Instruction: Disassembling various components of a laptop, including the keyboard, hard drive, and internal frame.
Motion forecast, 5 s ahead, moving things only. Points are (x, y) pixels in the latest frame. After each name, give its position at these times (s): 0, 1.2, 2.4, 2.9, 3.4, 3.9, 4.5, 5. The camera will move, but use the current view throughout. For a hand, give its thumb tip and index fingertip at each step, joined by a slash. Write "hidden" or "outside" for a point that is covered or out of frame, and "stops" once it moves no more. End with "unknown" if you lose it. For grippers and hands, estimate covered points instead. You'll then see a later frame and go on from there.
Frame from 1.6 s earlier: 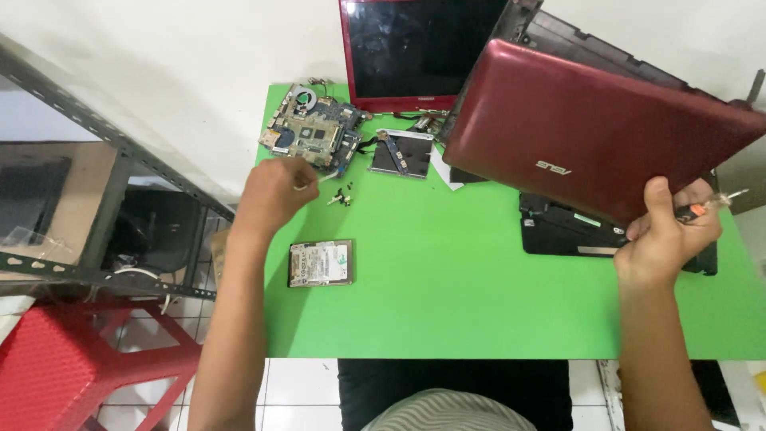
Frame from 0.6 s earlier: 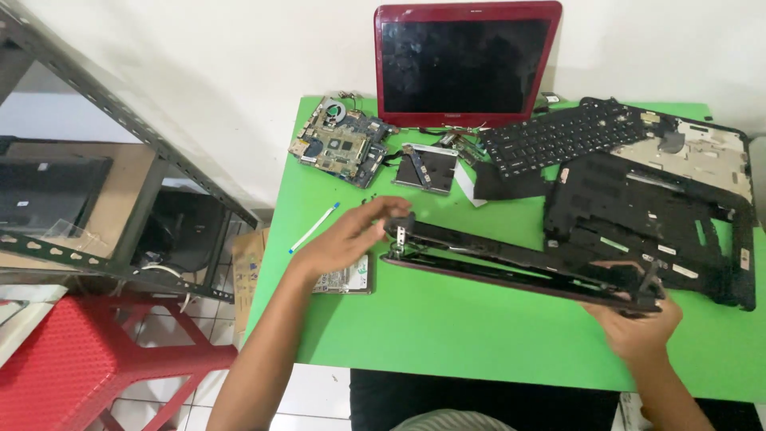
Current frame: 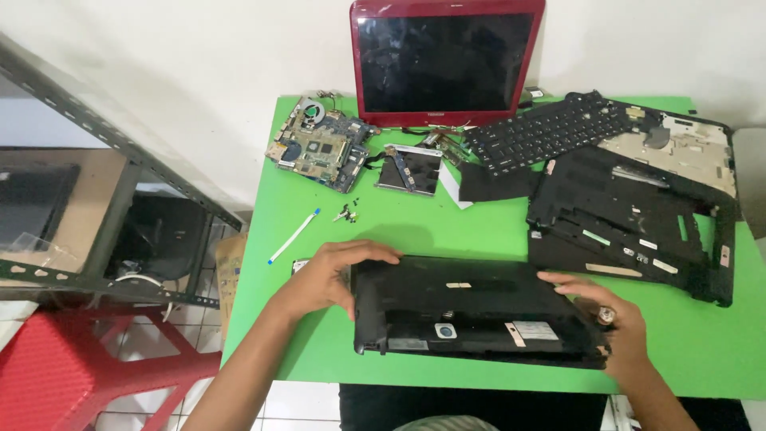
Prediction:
maroon ASUS laptop lid with black bezel: (479, 357) (444, 239) (463, 231) (448, 285) (436, 289) (470, 220) (485, 192) (479, 193)
black laptop bottom case: (473, 305) (450, 320) (409, 294) (387, 301) (356, 283) (443, 344) (464, 324) (450, 313)
orange and black screwdriver: (604, 316) (563, 342) (537, 336) (559, 280) (533, 259) (583, 166) (606, 151) (593, 161)
left hand: (353, 313)/(398, 264) (361, 344)/(397, 267) (337, 274)/(336, 240) (289, 309)/(291, 268) (251, 307)/(251, 277) (332, 325)/(336, 315) (361, 351)/(382, 362) (334, 326)/(382, 311)
right hand: (574, 318)/(556, 292) (548, 382)/(525, 299) (517, 364)/(506, 290) (520, 297)/(544, 280) (504, 271)/(527, 255) (555, 172)/(566, 152) (584, 148)/(594, 136) (573, 156)/(584, 147)

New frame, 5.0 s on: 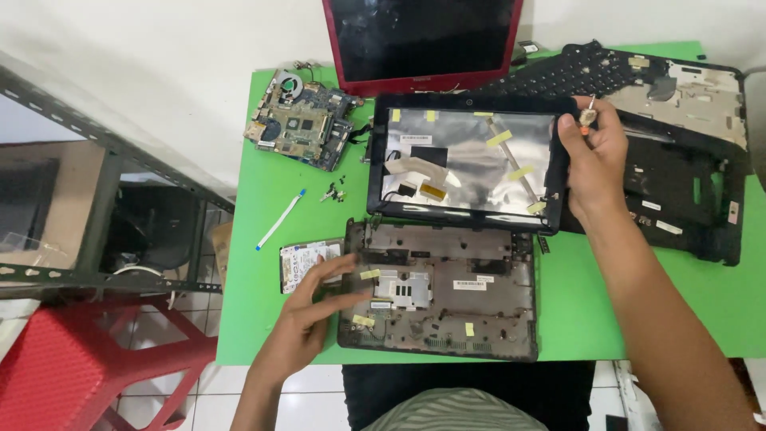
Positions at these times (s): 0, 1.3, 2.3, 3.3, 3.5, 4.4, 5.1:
maroon ASUS laptop lid with black bezel: (467, 163) (436, 146) (443, 156) (438, 166) stops
orange and black screwdriver: (586, 120) (571, 106) (582, 126) (584, 148) (580, 151) (572, 147) (580, 143)
left hand: (320, 311)/(366, 295) (327, 198)/(328, 207) (357, 169)/(366, 155) (364, 176)/(370, 162) (365, 176)/(371, 162) (367, 174)/(373, 163) (370, 173)/(371, 171)
right hand: (564, 116)/(576, 105) (562, 105)/(555, 87) (563, 120)/(564, 102) (569, 135)/(552, 170) (565, 138)/(547, 172) (566, 136)/(552, 171) (571, 131)/(540, 167)

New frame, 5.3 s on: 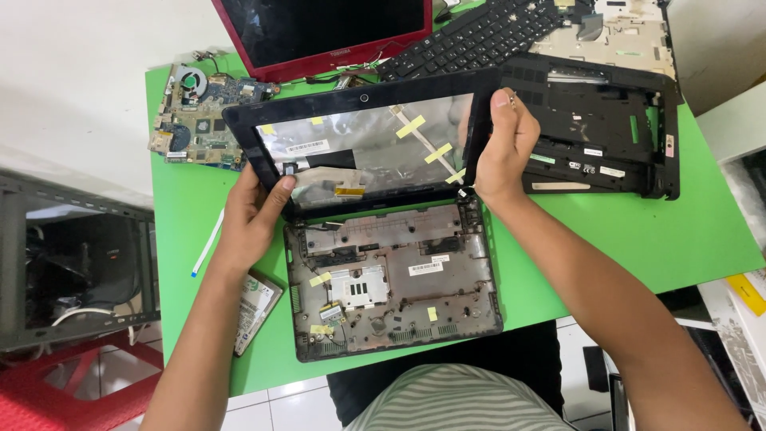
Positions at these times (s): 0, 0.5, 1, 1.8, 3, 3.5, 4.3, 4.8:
maroon ASUS laptop lid with black bezel: (365, 146) (370, 146) (377, 146) (378, 147) (383, 147) (385, 143) (385, 147) (389, 148)
orange and black screwdriver: (512, 101) (512, 99) (519, 95) (519, 95) (520, 94) (522, 93) (513, 121) (521, 123)
left hand: (294, 171)/(294, 173) (296, 177)/(291, 160) (305, 224)/(264, 204) (302, 214)/(293, 208) (276, 217)/(277, 199) (267, 208)/(264, 189) (287, 208)/(266, 198) (287, 209)/(265, 202)
right hand: (498, 90)/(479, 135) (497, 90)/(478, 131) (506, 90)/(488, 133) (506, 92)/(476, 134) (508, 89)/(480, 131) (511, 90)/(498, 131) (522, 94)/(516, 134) (532, 102)/(518, 129)

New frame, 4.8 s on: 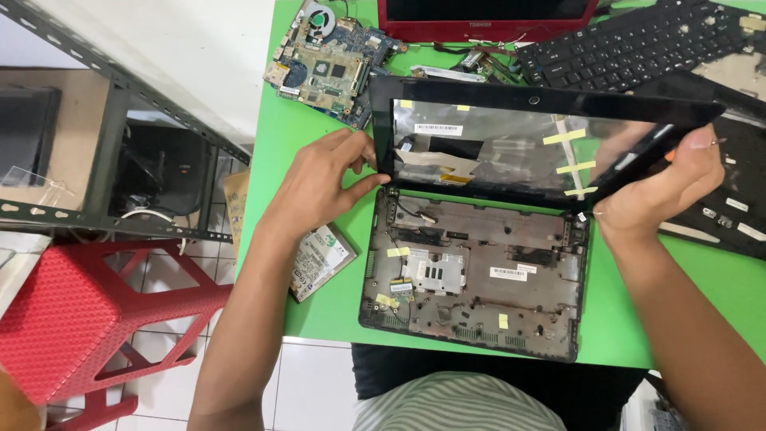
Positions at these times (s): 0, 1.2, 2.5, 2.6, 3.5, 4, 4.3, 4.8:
maroon ASUS laptop lid with black bezel: (512, 144) (510, 131) (492, 123) (490, 120) (496, 133) stops
orange and black screwdriver: (673, 154) (692, 120) (678, 109) (667, 106) (553, 130) (505, 181) stops
tiny screw: hidden hidden (394, 158) (399, 157) (465, 154) (464, 164) (465, 165) (461, 158)
left hand: (387, 178)/(369, 165) (366, 167)/(366, 150) (393, 158)/(400, 154) (396, 157)/(404, 153) (459, 154)/(473, 147) (459, 167)/(471, 149) (462, 166)/(471, 161) (457, 162)/(461, 151)
right hand: (700, 136)/(663, 161) (682, 115)/(634, 156) (652, 101)/(642, 95) (635, 102)/(633, 92) (559, 145)/(549, 126) (506, 188)/(494, 162) stops

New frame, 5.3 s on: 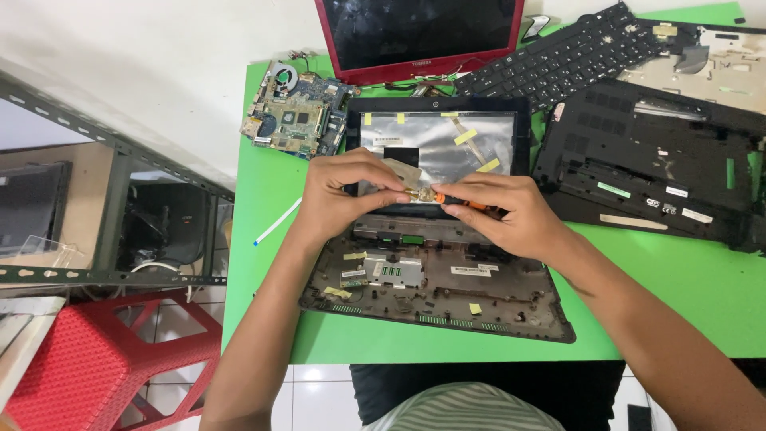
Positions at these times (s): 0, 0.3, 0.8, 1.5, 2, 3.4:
orange and black screwdriver: (445, 199) (445, 201) (445, 199) (448, 196) (447, 198) (424, 239)
left hand: (409, 195)/(406, 189) (410, 196)/(409, 193) (409, 196)/(411, 192) (405, 189)/(410, 184) (408, 204)/(409, 162) (329, 149)/(325, 163)
right hand: (451, 203)/(433, 185) (450, 204)/(432, 189) (452, 204)/(434, 187) (454, 198)/(434, 182) (454, 204)/(435, 185) (436, 244)/(427, 233)

